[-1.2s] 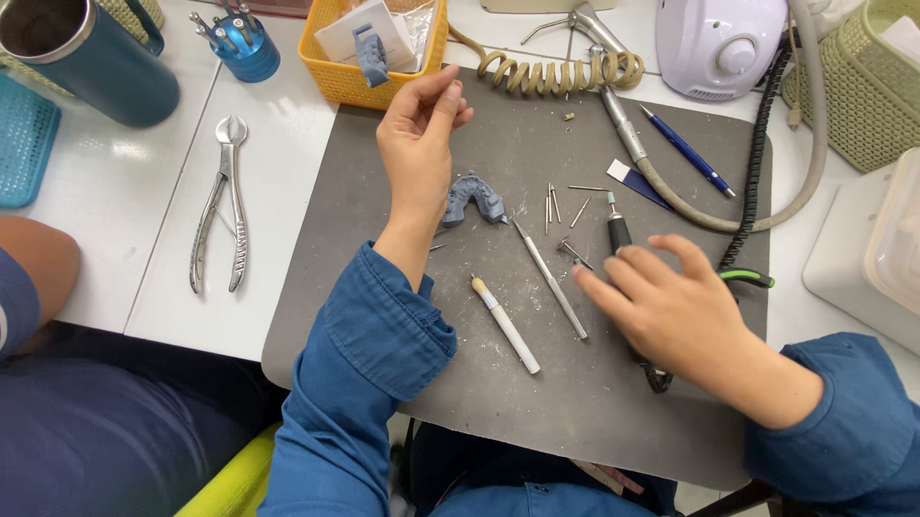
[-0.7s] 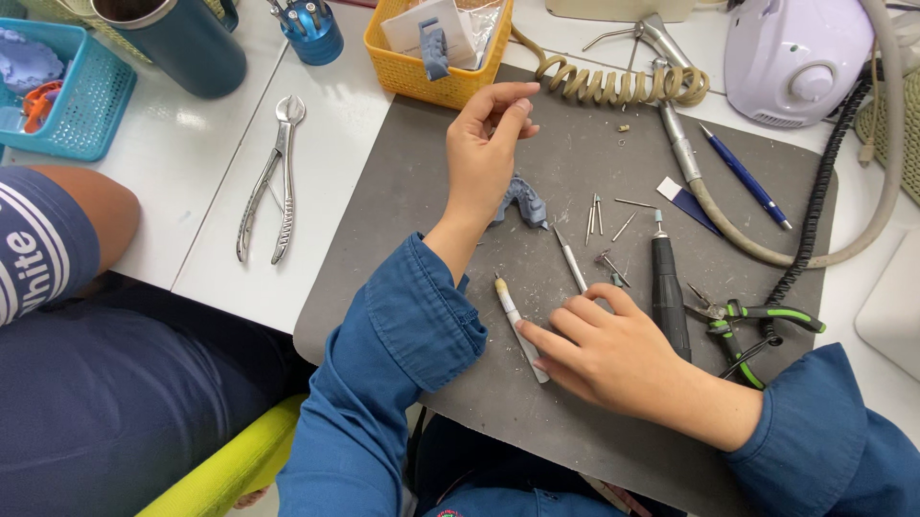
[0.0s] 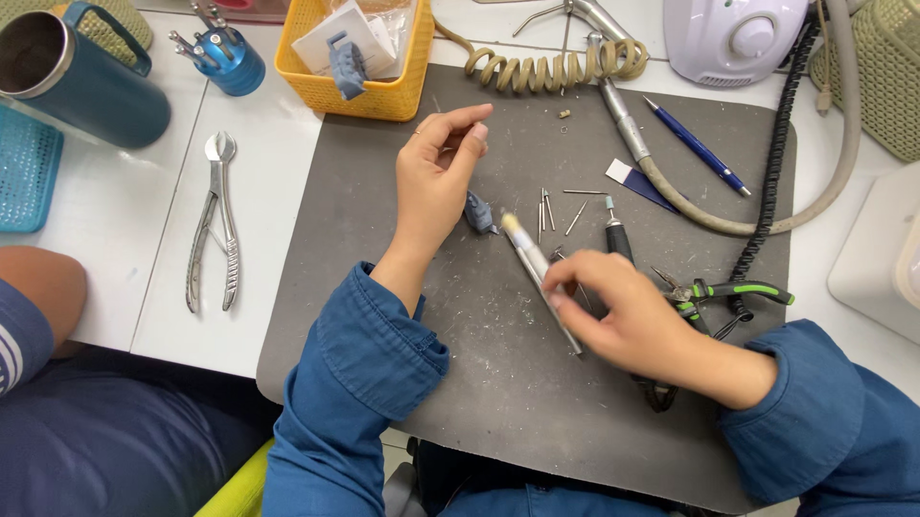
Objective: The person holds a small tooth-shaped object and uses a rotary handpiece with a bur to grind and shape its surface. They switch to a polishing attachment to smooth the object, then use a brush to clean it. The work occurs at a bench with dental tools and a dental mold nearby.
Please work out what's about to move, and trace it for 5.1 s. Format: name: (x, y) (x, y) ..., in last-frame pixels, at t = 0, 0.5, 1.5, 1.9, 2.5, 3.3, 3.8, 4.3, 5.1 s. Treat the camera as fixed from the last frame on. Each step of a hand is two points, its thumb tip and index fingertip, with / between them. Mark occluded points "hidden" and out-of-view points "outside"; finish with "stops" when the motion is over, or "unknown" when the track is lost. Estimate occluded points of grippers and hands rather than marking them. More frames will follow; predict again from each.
white-handled carving tool with yellowish tip: (535, 261) (535, 250) (538, 269) (550, 273) (570, 272) (564, 275) (571, 275) (571, 285) (574, 277)
small beige tooth-shaped piece: hidden hidden (507, 177) (498, 183) (515, 213) (517, 215) (512, 214) stops
left hand: (481, 129)/(487, 109) (477, 135)/(481, 112) (497, 186)/(505, 164) (497, 190)/(502, 171) (513, 222)/(519, 202) (514, 225)/(519, 204) (513, 220)/(516, 204) (512, 224)/(515, 214) (510, 222)/(514, 221)
right hand: (548, 307)/(545, 292) (561, 296)/(571, 285) (559, 294)/(543, 257) (554, 308)/(547, 271) (578, 297)/(565, 269) (596, 284)/(548, 291) (605, 279)/(552, 300) (607, 270)/(572, 340) (595, 286)/(580, 320)

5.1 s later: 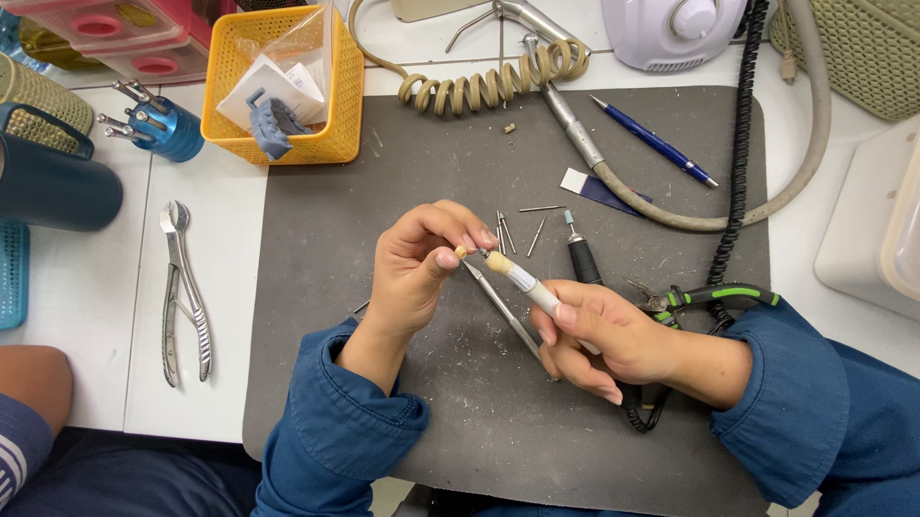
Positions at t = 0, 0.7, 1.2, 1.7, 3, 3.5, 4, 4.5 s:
white-handled carving tool with yellowish tip: (540, 294) (536, 297) (538, 293) (538, 293) (504, 294) (487, 295) (483, 333) (501, 330)
small beige tooth-shaped piece: (460, 251) (470, 256) (474, 250) (476, 254) (460, 241) (451, 238) (436, 247) (494, 255)
left hand: (455, 255)/(464, 249) (470, 262)/(470, 248) (466, 250)/(475, 241) (467, 252)/(479, 244) (449, 282)/(431, 239) (495, 374)/(434, 311) (408, 293)/(416, 251) (519, 408)/(469, 313)
right hand: (562, 302)/(553, 339) (563, 305)/(556, 343) (564, 297)/(556, 338) (562, 297)/(554, 339) (513, 323)/(499, 340) (495, 326)/(474, 337) (478, 360)/(477, 372) (494, 359)/(488, 353)

